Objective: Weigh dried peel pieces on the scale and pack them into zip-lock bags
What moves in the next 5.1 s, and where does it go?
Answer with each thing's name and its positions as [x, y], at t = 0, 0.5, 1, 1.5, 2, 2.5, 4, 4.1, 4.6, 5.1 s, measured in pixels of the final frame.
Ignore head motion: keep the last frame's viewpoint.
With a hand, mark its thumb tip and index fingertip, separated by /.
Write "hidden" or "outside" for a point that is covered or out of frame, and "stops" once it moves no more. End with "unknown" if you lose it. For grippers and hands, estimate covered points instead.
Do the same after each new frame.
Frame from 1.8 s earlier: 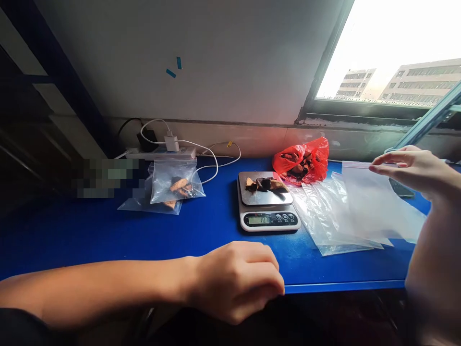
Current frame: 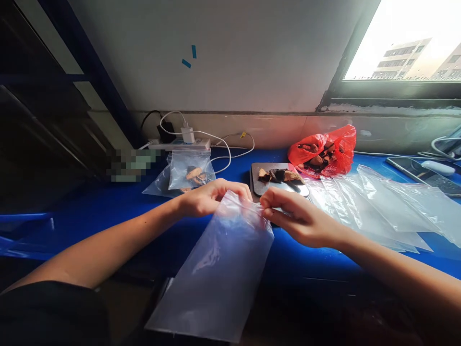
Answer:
clear zip-lock bag with red seal: [220, 269] [207, 266] [201, 264] [216, 235] [212, 235] [211, 234] [267, 272] [267, 273] [267, 287] [281, 291]
left hand: [240, 218]/[243, 218] [226, 177]/[217, 197] [218, 182]/[210, 190] [222, 172]/[239, 159] [236, 193]/[246, 171] [237, 189]/[247, 176] [259, 224]/[273, 214] [260, 227]/[275, 215] [256, 211]/[259, 214] [260, 231]/[265, 227]
right hand: [261, 215]/[266, 219] [260, 218]/[268, 227] [264, 214]/[254, 202] [263, 217]/[253, 208] [265, 219]/[256, 216] [265, 224]/[261, 228] [267, 209]/[271, 221] [265, 211]/[273, 224] [265, 211]/[268, 222] [258, 223]/[275, 231]

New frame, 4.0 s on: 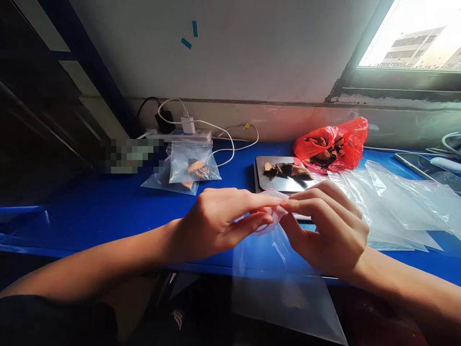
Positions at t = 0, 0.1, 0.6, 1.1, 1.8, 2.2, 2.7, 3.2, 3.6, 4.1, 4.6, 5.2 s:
clear zip-lock bag with red seal: [281, 274] [282, 274] [279, 288] [297, 294] [278, 278] [280, 266] [280, 270] [280, 272] [282, 273] [285, 273] [236, 261] [212, 242]
left hand: [271, 222]/[288, 212] [271, 225]/[291, 213] [266, 207]/[269, 210] [271, 229]/[278, 225] [269, 211]/[266, 215] [268, 213]/[268, 205] [263, 212]/[268, 210] [265, 215]/[263, 212] [264, 216]/[262, 214] [261, 206]/[258, 193] [245, 187]/[236, 195] [253, 175]/[244, 172]
right hand: [279, 206]/[284, 218] [275, 208]/[285, 221] [275, 207]/[279, 219] [269, 220]/[287, 229] [267, 214]/[272, 218] [269, 212]/[272, 220] [267, 212]/[271, 223] [268, 216]/[272, 226] [268, 215]/[272, 226] [278, 204]/[288, 218] [283, 212]/[283, 221] [284, 211]/[285, 221]

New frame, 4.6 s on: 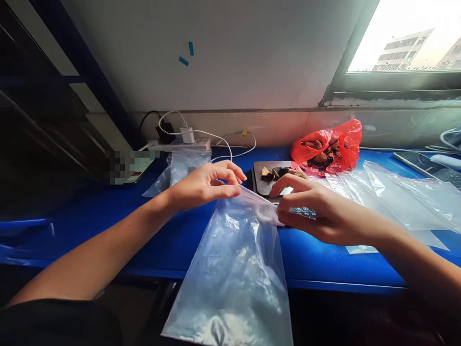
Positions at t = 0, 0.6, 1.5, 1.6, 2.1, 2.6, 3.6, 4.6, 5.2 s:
clear zip-lock bag with red seal: [234, 269] [209, 250] [274, 261] [275, 264] [268, 266] [269, 292] [297, 288] [276, 279] [272, 273]
left hand: [241, 194]/[233, 202] [248, 181]/[240, 179] [259, 222]/[263, 223] [263, 228]/[272, 218] [266, 225]/[277, 220] [260, 215]/[264, 220] [261, 230]/[265, 230] [258, 212]/[255, 202] [256, 211]/[269, 208]
right hand: [279, 218]/[281, 226] [279, 217]/[281, 226] [276, 209]/[282, 222] [276, 211]/[284, 226] [270, 216]/[289, 235] [267, 217]/[270, 227] [263, 235]/[271, 241] [260, 226]/[266, 229] [263, 216]/[259, 217]

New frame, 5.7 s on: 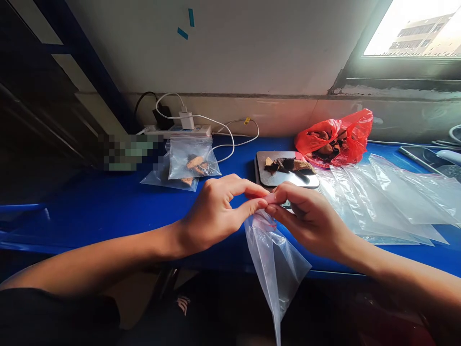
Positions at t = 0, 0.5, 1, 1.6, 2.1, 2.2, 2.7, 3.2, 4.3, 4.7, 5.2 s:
clear zip-lock bag with red seal: [277, 261] [278, 269] [256, 272] [280, 280] [278, 285] [284, 288] [268, 289] [286, 289] [288, 245] [282, 207] [278, 197]
left hand: [264, 201]/[270, 199] [263, 200]/[274, 196] [262, 194]/[269, 194] [275, 217]/[283, 210] [272, 211]/[278, 216] [270, 213]/[276, 218] [269, 219]/[280, 219] [270, 216]/[276, 223] [267, 214]/[274, 217] [278, 232]/[280, 226] [266, 215]/[275, 219]
right hand: [268, 207]/[272, 214] [266, 202]/[274, 213] [274, 208]/[272, 214] [274, 202]/[285, 214] [272, 207]/[304, 229] [274, 208]/[304, 229] [271, 208]/[309, 230] [279, 222]/[283, 224] [272, 209]/[277, 210] [286, 218]/[277, 226] [282, 210]/[293, 208]

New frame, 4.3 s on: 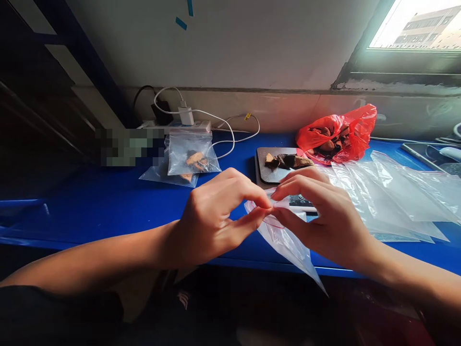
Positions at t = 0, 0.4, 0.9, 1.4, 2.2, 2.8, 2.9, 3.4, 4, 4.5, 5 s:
clear zip-lock bag with red seal: [288, 242] [282, 204] [279, 194] [280, 206] [279, 203] [280, 199] [281, 196] [282, 192] [275, 199] [285, 211] [254, 176]
left hand: [267, 211]/[274, 213] [278, 229]/[281, 222] [266, 212]/[275, 215] [270, 202]/[269, 198] [270, 197]/[274, 195] [272, 199]/[273, 199] [271, 199]/[273, 199] [263, 189]/[265, 197] [241, 151]/[241, 162] [260, 186]/[253, 193] [239, 102]/[229, 138]
right hand: [272, 206]/[277, 206] [286, 215]/[277, 223] [283, 207]/[294, 204] [283, 210]/[296, 197] [278, 202]/[278, 198] [276, 201]/[276, 193] [279, 197]/[273, 196] [279, 197]/[272, 200] [285, 204]/[271, 195] [303, 200]/[295, 188] [291, 191]/[288, 195]

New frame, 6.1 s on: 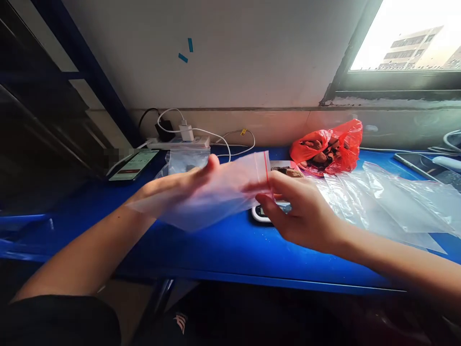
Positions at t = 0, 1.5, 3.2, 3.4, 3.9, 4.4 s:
clear zip-lock bag with red seal: [205, 192] [185, 160] [211, 194] [206, 191] [212, 198] [217, 203]
bunch of dark dried peel pieces: [292, 173] [292, 173] [232, 179] hidden hidden hidden
orange and dark dried peel piece: [264, 174] [264, 174] [264, 174] [264, 174] [268, 171] [243, 201]
left hand: [221, 146]/[250, 177] [234, 224]/[277, 219] [230, 198]/[234, 153] [218, 184]/[223, 148] [232, 209]/[237, 162] [239, 223]/[244, 166]
right hand: [263, 198]/[244, 191] [240, 249]/[217, 240] [238, 154]/[239, 152] [275, 161]/[274, 152] [277, 175]/[268, 175] [255, 201]/[238, 205]

